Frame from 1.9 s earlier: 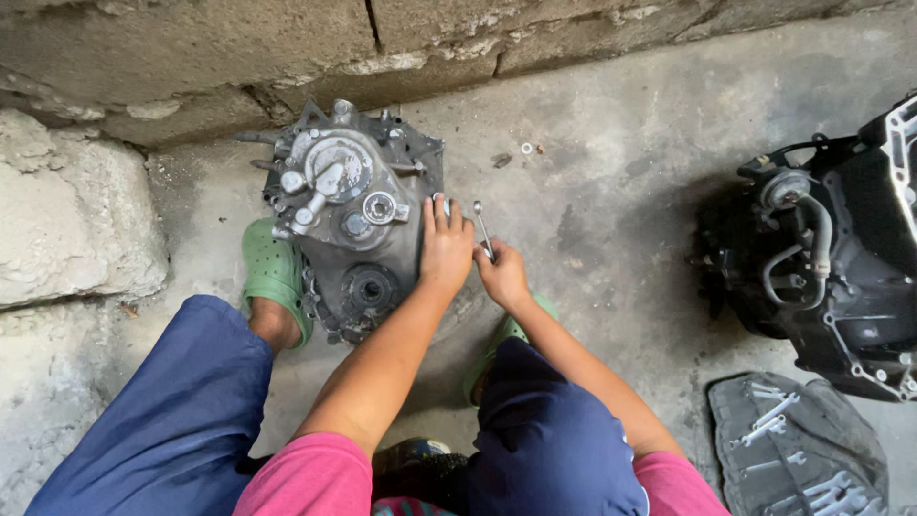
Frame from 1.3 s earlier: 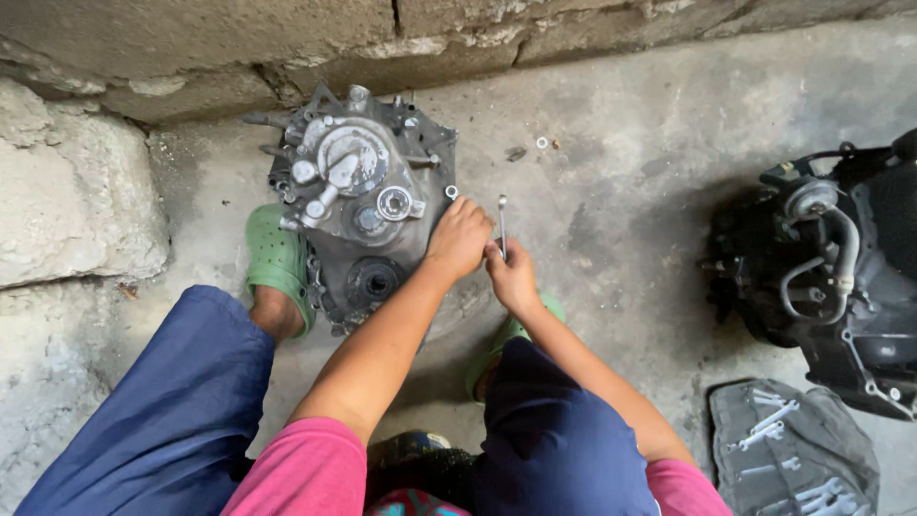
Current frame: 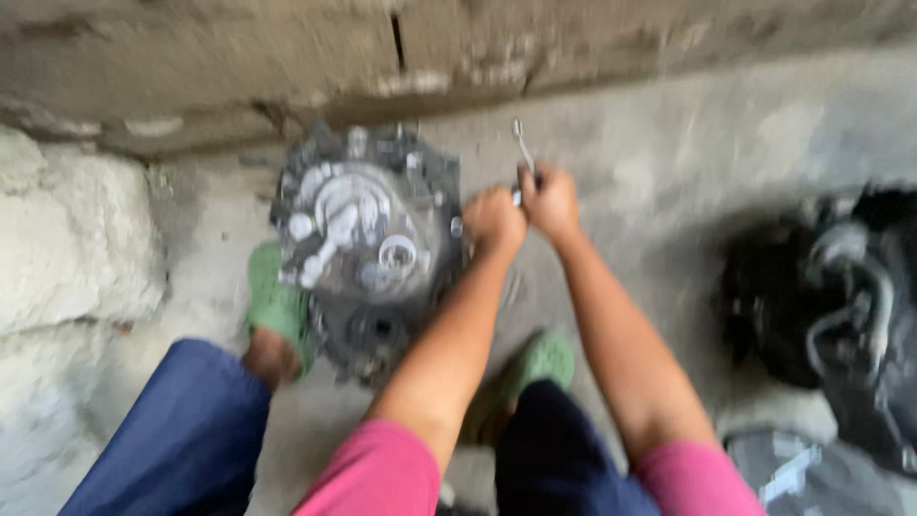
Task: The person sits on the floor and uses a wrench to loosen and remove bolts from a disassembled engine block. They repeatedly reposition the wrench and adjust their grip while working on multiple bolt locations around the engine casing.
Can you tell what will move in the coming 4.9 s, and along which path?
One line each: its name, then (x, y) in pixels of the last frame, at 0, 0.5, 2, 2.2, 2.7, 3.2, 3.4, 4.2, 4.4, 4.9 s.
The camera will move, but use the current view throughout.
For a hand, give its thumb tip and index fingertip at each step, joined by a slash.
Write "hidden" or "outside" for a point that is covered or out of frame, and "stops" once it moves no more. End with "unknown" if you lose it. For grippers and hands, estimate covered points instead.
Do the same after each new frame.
small silver combination wrench: (527, 158) (557, 253) (519, 282) (508, 271) (509, 240) (527, 205) (498, 245) (476, 240) (476, 254) (484, 252)
larger silver combination wrench: (502, 204) (493, 293) (470, 284) (477, 270) (493, 239) (504, 212) (470, 245) (451, 240) (453, 247) (459, 246)
left hand: (517, 197)/(508, 204) (524, 315)/(514, 309) (483, 302)/(489, 294) (485, 297)/(494, 285) (385, 184)/(358, 125) (386, 185)/(357, 135) (383, 186)/(354, 138) (362, 179)/(331, 127) (370, 183)/(337, 132) (374, 186)/(341, 135)
right hand: (521, 165)/(527, 179) (560, 252)/(546, 274) (503, 295)/(499, 298) (494, 296)/(488, 289) (505, 253)/(504, 268) (510, 224)/(508, 221) (471, 245)/(470, 253) (450, 228)/(448, 245) (453, 240)/(448, 254) (460, 245)/(460, 261)

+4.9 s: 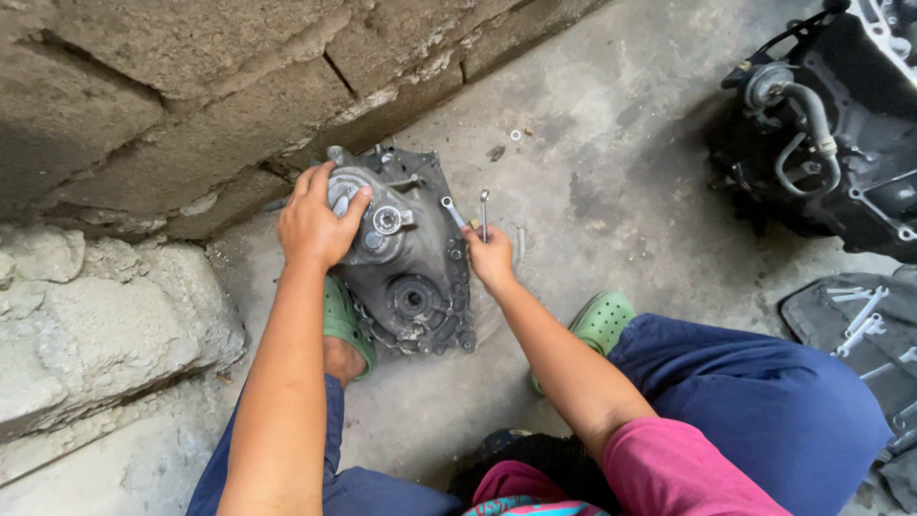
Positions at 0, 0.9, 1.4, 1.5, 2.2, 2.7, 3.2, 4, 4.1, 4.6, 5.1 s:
small silver combination wrench: (484, 221) (481, 126) (484, 229) (481, 228) (449, 134) (498, 232) (487, 228) (509, 188) (513, 241) (482, 226) (466, 153)
larger silver combination wrench: (461, 224) (462, 150) (468, 224) (468, 223) (456, 167) (482, 229) (476, 217) (492, 186) (518, 250) (477, 216) (473, 160)
left hand: (367, 192)/(329, 164) (372, 194)/(334, 165) (375, 190)/(336, 163) (376, 190)/(336, 163) (379, 191)/(339, 164) (381, 187)/(340, 160) (382, 186)/(342, 161) stops
right hand: (462, 223)/(467, 237) (463, 148)/(482, 154) (472, 223)/(480, 236) (470, 222)/(474, 235) (459, 162)/(475, 150) (489, 228)/(495, 239) (481, 220)/(486, 234) (508, 186)/(513, 200) (515, 233)/(510, 238) (478, 220)/(479, 221) (479, 153)/(498, 149)

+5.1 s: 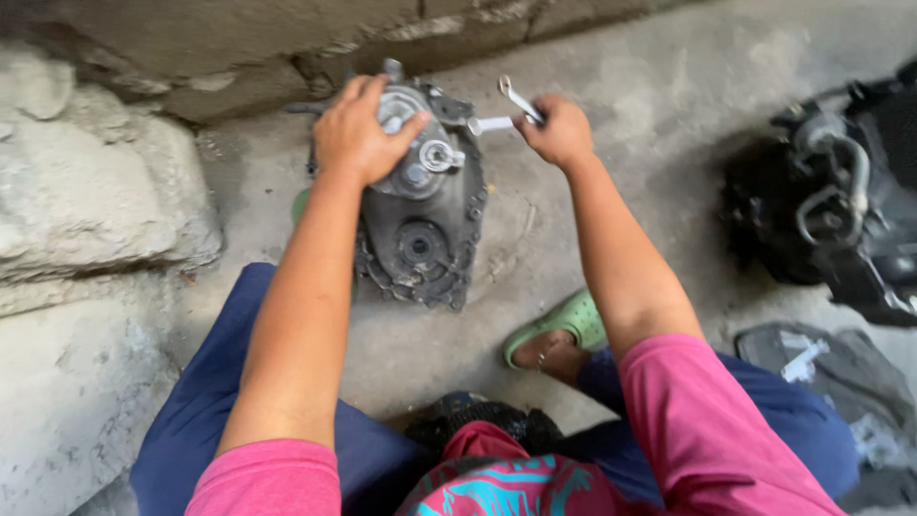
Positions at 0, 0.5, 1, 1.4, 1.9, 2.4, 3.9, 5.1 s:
small silver combination wrench: (529, 109) (601, 263) (551, 245) stops
larger silver combination wrench: (506, 123) (553, 249) (637, 218) (584, 155) (508, 167) (511, 165) (511, 142) (491, 191)
right hand: (515, 118)/(534, 120) (559, 249)/(565, 249) (629, 210)/(639, 216) (588, 168)/(571, 166) (506, 163)/(510, 177) (499, 160)/(506, 164) (504, 152)/(505, 145) (483, 165)/(479, 184)

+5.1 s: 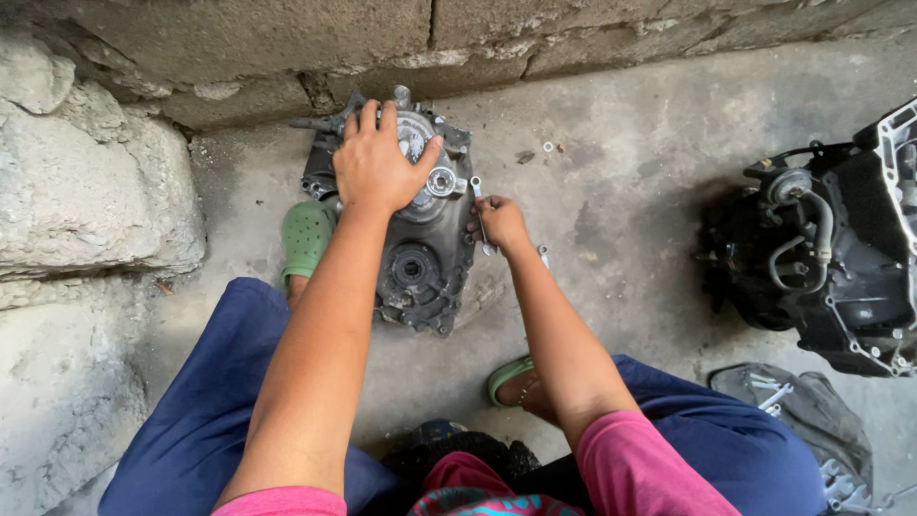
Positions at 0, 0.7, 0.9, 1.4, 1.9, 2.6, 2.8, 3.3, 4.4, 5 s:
larger silver combination wrench: (481, 218) (495, 167) (496, 161) (485, 216) (490, 160) (490, 202) (483, 205) (477, 216) (488, 199) (467, 216)
left hand: (438, 143)/(386, 103) (438, 143)/(386, 104) (436, 143)/(386, 102) (437, 143)/(385, 102) (436, 144)/(385, 103) (435, 142)/(385, 101) (434, 141)/(384, 103) (428, 144)/(379, 104) stops
right hand: (475, 192)/(470, 210) (489, 175)/(495, 164) (487, 166)/(496, 161) (474, 194)/(474, 211) (482, 177)/(487, 158) (487, 192)/(495, 200) (478, 195)/(485, 211) (470, 192)/(466, 217) (485, 190)/(485, 197) (464, 190)/(455, 208)

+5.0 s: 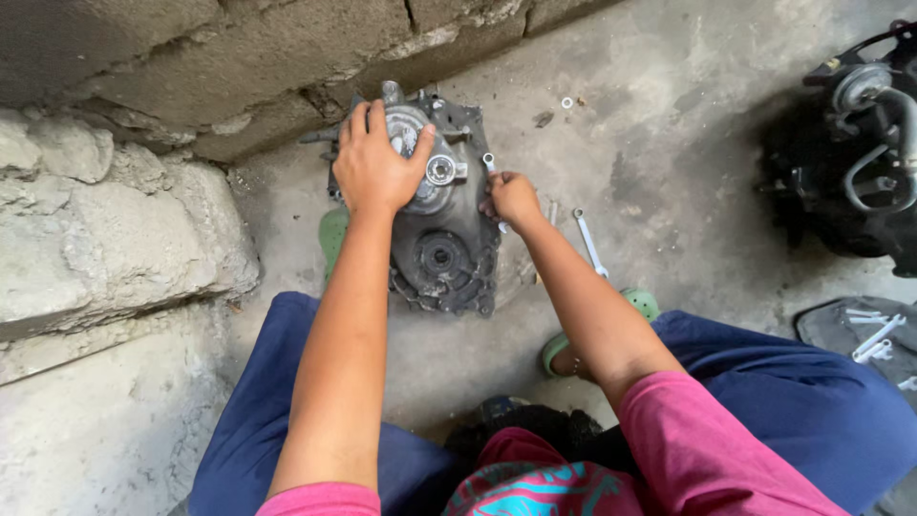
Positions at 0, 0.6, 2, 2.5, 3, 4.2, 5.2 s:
larger silver combination wrench: (496, 192) (500, 138) (487, 128) (503, 188) (515, 185) (499, 193) (522, 134)
right hand: (488, 166)/(483, 187) (495, 153)/(501, 136) (485, 145)/(494, 127) (495, 168)/(488, 182) (495, 170)/(499, 186) (487, 164)/(483, 186) (513, 132)/(523, 131)

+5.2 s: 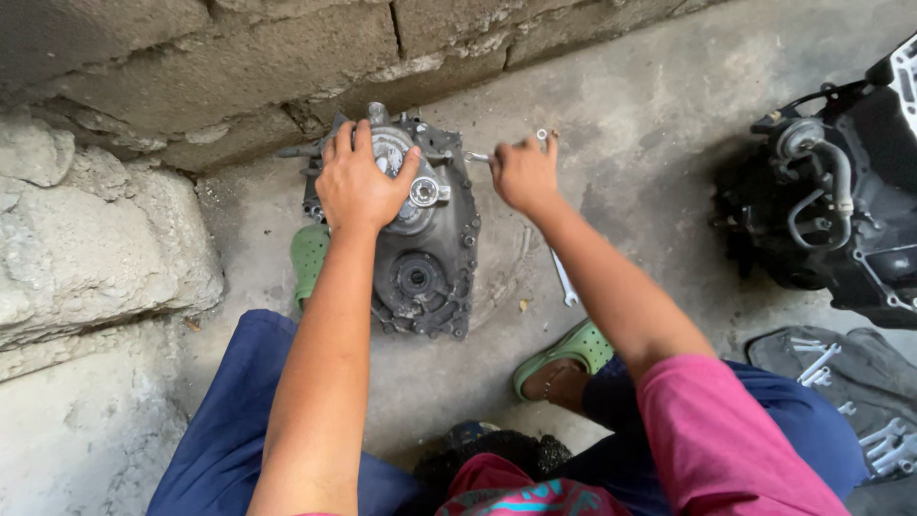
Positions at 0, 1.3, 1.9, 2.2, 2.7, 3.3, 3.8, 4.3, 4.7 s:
larger silver combination wrench: (499, 161) (506, 168) (483, 254) (494, 251) (473, 186) (490, 245) (490, 254) (509, 217) (492, 187)
right hand: (490, 158)/(499, 158) (499, 166)/(510, 166) (477, 229)/(477, 250) (481, 230)/(482, 251) (476, 204)/(483, 197) (485, 232)/(483, 244) (484, 233)/(479, 247) (497, 223)/(504, 222) (481, 196)/(488, 187)

